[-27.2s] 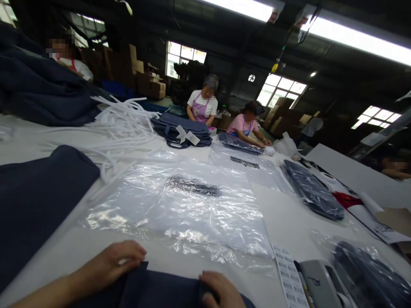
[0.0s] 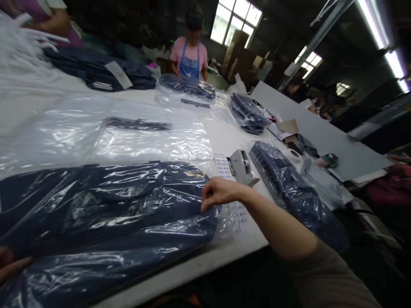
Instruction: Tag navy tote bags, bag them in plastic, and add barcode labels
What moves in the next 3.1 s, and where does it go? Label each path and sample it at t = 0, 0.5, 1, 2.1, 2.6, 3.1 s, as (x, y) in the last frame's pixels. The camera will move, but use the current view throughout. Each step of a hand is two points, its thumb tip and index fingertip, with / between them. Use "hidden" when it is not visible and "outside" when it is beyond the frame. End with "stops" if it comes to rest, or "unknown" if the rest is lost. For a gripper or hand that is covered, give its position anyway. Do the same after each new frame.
navy tote bag: (109, 218) (112, 218) (128, 220) hidden hidden (118, 223)
clear plastic bag: (112, 227) (115, 226) (125, 229) hidden hidden (116, 230)
piece of clear tape: hidden hidden hidden hidden (258, 185) (154, 197)
right hand: (204, 210)/(209, 206) (202, 199)/(207, 188) (122, 295)/(113, 253) (258, 170)/(260, 167) (258, 185)/(262, 192) (148, 201)/(164, 202)

